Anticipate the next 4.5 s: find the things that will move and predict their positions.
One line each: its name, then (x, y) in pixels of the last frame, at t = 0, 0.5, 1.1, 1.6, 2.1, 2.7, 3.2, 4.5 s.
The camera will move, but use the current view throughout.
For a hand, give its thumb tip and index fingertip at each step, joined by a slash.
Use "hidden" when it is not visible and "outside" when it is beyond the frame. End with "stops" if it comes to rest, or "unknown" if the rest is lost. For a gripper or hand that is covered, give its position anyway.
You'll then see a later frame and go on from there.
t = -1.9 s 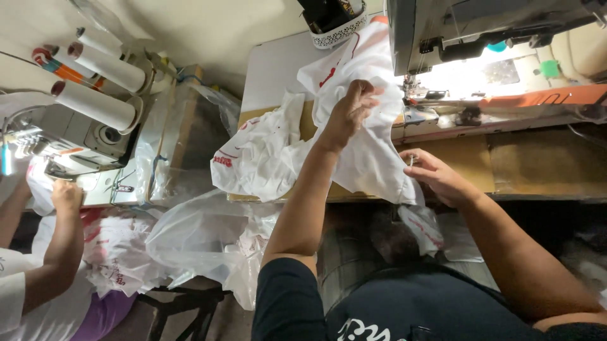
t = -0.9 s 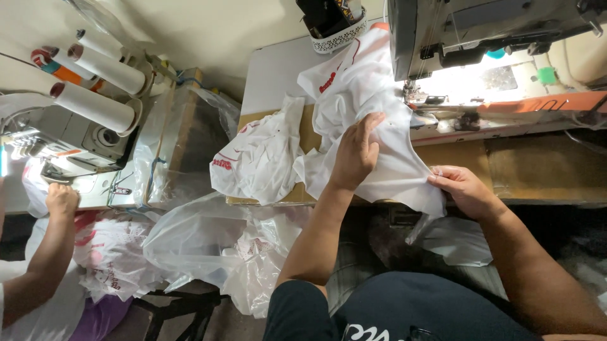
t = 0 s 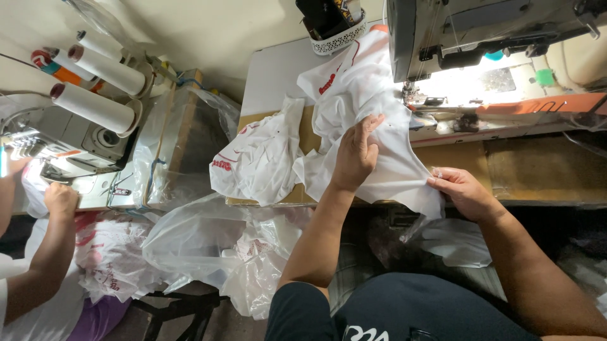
white garment piece with red print: (391, 167) (395, 168) (402, 161) (395, 172) (378, 170) (372, 189) (406, 166) (365, 231)
left hand: (365, 146)/(377, 119) (374, 150)/(391, 129) (376, 145)/(392, 125) (377, 162)/(391, 132) (401, 224)/(379, 217) (382, 254)/(401, 232) (396, 265)/(396, 257) (304, 184)/(337, 172)
right hand: (425, 180)/(423, 186) (433, 178)/(437, 187) (442, 170)/(443, 173) (433, 181)/(436, 191) (415, 175)/(411, 158) (407, 139)/(418, 145) (427, 154)/(417, 124) (395, 267)/(380, 260)

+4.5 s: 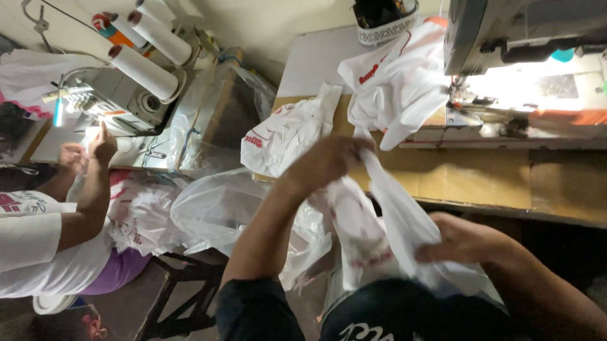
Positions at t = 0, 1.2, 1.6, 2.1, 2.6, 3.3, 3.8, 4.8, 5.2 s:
white garment piece with red print: (391, 218) (405, 185) (386, 210) (384, 208) (385, 212) (327, 205) (388, 211) hidden hidden
left hand: (337, 162)/(372, 156) (406, 255)/(393, 242) (394, 205)/(404, 192) (383, 178)/(396, 168) (375, 193)/(375, 181) (235, 171)/(236, 166) (386, 235)/(388, 195) (308, 169)/(299, 152) (298, 128)/(295, 124)
right hand: (416, 258)/(401, 251) (417, 168)/(400, 139) (389, 208)/(369, 160) (403, 202)/(397, 184) (388, 205)/(384, 184) (397, 237)/(394, 235) (397, 223)/(414, 228) (373, 185)/(374, 167) (359, 132)/(363, 105)

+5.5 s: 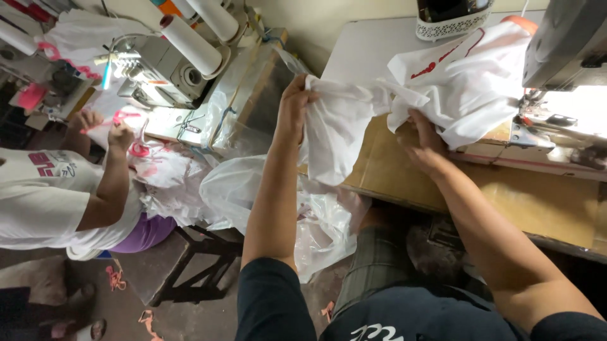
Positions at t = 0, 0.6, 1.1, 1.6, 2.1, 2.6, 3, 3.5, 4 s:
white Hello Kitty garment piece: (337, 125) (360, 152) (356, 139) (368, 157) (371, 171) (366, 161) (459, 173) (440, 173) (433, 176)
left hand: (317, 102)/(319, 87) (363, 157)/(365, 148) (329, 112)/(326, 99) (404, 194)/(409, 166) (351, 152)/(332, 102) (399, 157)/(405, 152) (398, 199)/(405, 182) (368, 169)/(361, 144) (373, 165)/(373, 159)
right hand: (403, 110)/(409, 109) (411, 170)/(409, 150) (414, 180)/(413, 171) (422, 180)/(421, 169) (423, 181)/(418, 172) (435, 183)/(433, 154) (592, 190)/(583, 169) (436, 192)/(443, 164) (438, 174)/(446, 167)

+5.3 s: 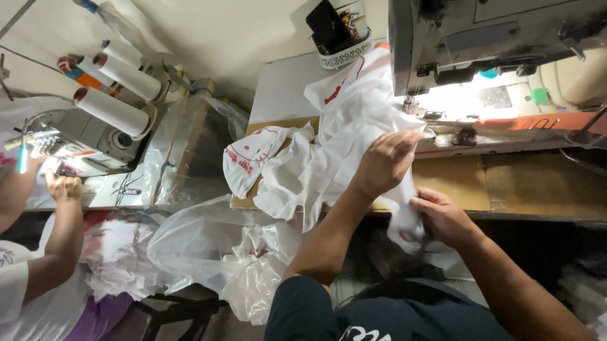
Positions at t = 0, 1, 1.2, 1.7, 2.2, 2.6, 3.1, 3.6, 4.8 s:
white Hello Kitty top with orange trim: (356, 87) (356, 87) (356, 87) (356, 87) (347, 83) (340, 84) stops
white Hello Kitty garment piece: (375, 156) (387, 181) (387, 179) (391, 151) (399, 151) (407, 158) (413, 175) (424, 191) (373, 115)
left hand: (411, 153)/(424, 134) (412, 153)/(406, 127) (418, 142)/(408, 117) (361, 177)/(358, 158) (377, 109)/(367, 83) (390, 212)/(393, 208) (389, 215)/(403, 193) (399, 219)/(414, 210) (403, 136)/(393, 120)
right hand: (408, 200)/(404, 202) (436, 192)/(435, 203) (441, 184)/(438, 195) (435, 192)/(434, 204) (419, 170)/(418, 179) (418, 188)/(419, 177) (434, 167)/(435, 154) (544, 170)/(535, 164) (422, 169)/(418, 150)

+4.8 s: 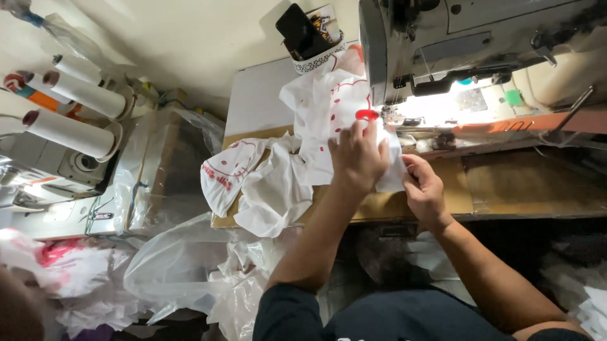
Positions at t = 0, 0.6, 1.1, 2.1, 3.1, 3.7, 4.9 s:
white Hello Kitty garment piece: (353, 128) (341, 89) (379, 211) (317, 193) (380, 162) (369, 152) (367, 171)
left hand: (385, 144)/(373, 128) (354, 97)/(357, 84) (378, 191)/(379, 173) (325, 225)/(333, 211) (383, 135)/(370, 133) (388, 162)/(375, 138) (354, 209)/(354, 205)
right hand: (406, 176)/(401, 157) (391, 155)/(387, 140) (393, 188)/(376, 183) (345, 234)/(347, 214) (425, 166)/(429, 177) (418, 184)/(416, 187) (400, 184)/(396, 160)

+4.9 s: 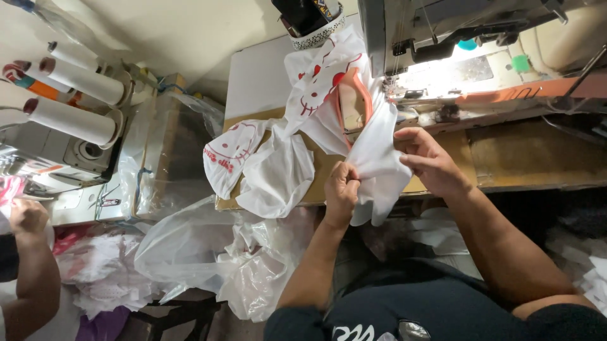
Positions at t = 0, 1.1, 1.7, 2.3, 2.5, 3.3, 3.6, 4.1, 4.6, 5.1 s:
white Hello Kitty garment piece: (365, 142) (321, 113) (316, 86) stops
white Hello Kitty garment piece: (230, 153) (230, 153) (273, 210) (304, 194) (302, 192) (359, 170) (361, 166) (369, 164) (375, 126) (389, 147)
left hand: (355, 185)/(354, 181) (311, 114)/(308, 92) (346, 240)/(363, 222) (270, 162)/(267, 150) (312, 187)/(307, 169) (366, 99)/(362, 91) (377, 127)/(387, 112) (384, 117)/(379, 99) (329, 106)/(313, 94) (389, 194)/(392, 185)
right hand: (400, 157)/(396, 134) (338, 186)/(328, 167) (309, 177)/(293, 172) (370, 205)/(362, 189) (375, 201)/(367, 187) (399, 186)/(400, 191) (413, 188)/(413, 194) (422, 172)/(420, 174) (406, 170)/(403, 176) (412, 165)/(397, 139)

